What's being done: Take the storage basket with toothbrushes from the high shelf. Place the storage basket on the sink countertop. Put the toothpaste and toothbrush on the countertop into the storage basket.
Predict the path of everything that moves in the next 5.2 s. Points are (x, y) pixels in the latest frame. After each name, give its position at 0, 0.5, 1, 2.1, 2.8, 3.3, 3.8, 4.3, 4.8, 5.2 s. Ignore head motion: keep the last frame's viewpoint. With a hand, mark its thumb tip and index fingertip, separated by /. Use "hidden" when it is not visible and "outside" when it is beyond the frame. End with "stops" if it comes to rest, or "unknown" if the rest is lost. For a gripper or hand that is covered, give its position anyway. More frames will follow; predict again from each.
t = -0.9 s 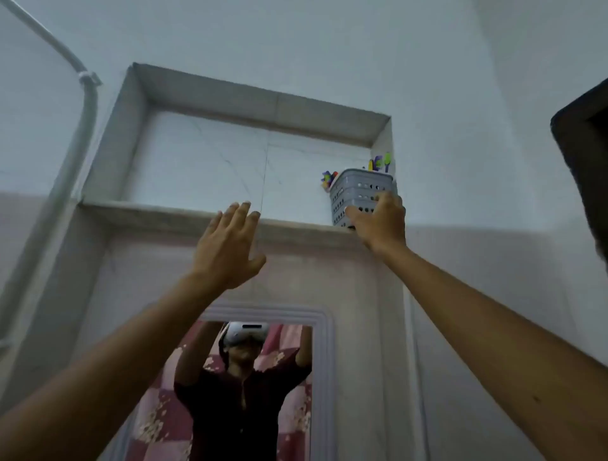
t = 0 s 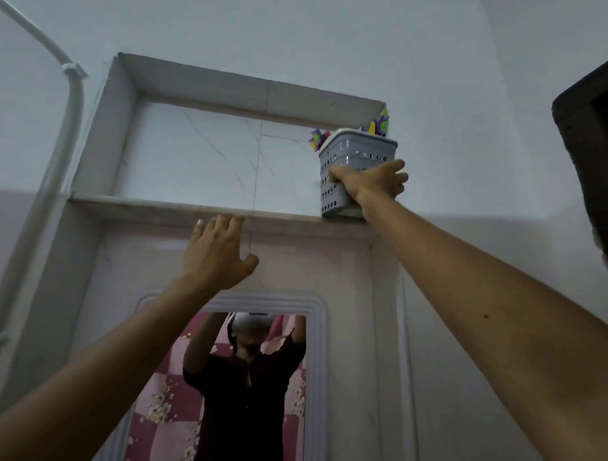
gray perforated basket with toothbrushes: (355, 173) (330, 320) outside outside outside outside outside outside outside outside
left hand: (255, 256)/(239, 217) (201, 456)/(187, 392) outside outside outside outside outside outside outside outside
right hand: (328, 171)/(384, 167) (298, 337)/(357, 304) outside outside outside outside outside outside outside outside

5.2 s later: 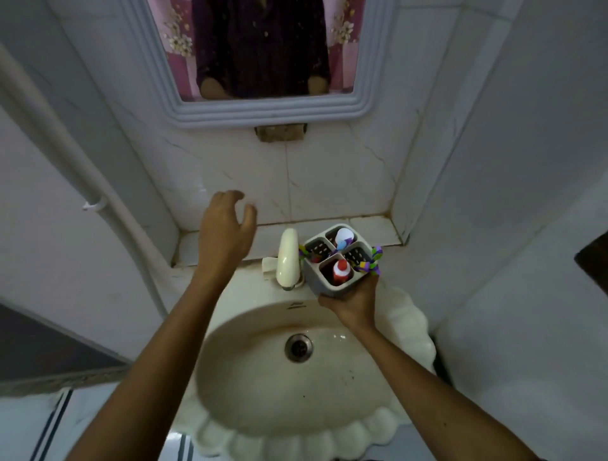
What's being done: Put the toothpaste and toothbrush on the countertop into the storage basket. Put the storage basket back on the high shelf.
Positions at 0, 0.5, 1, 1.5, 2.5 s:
gray perforated basket with toothbrushes: (337, 261) (354, 229) outside hidden hidden
red and blue toothpaste tube: (344, 237) (372, 188) hidden hidden hidden
red toothpaste tube: (341, 272) (349, 215) hidden hidden hidden
left hand: (252, 200)/(243, 193) (227, 216)/(217, 205) outside unknown
right hand: (318, 301)/(352, 266) (331, 255)/(382, 220) outside unknown

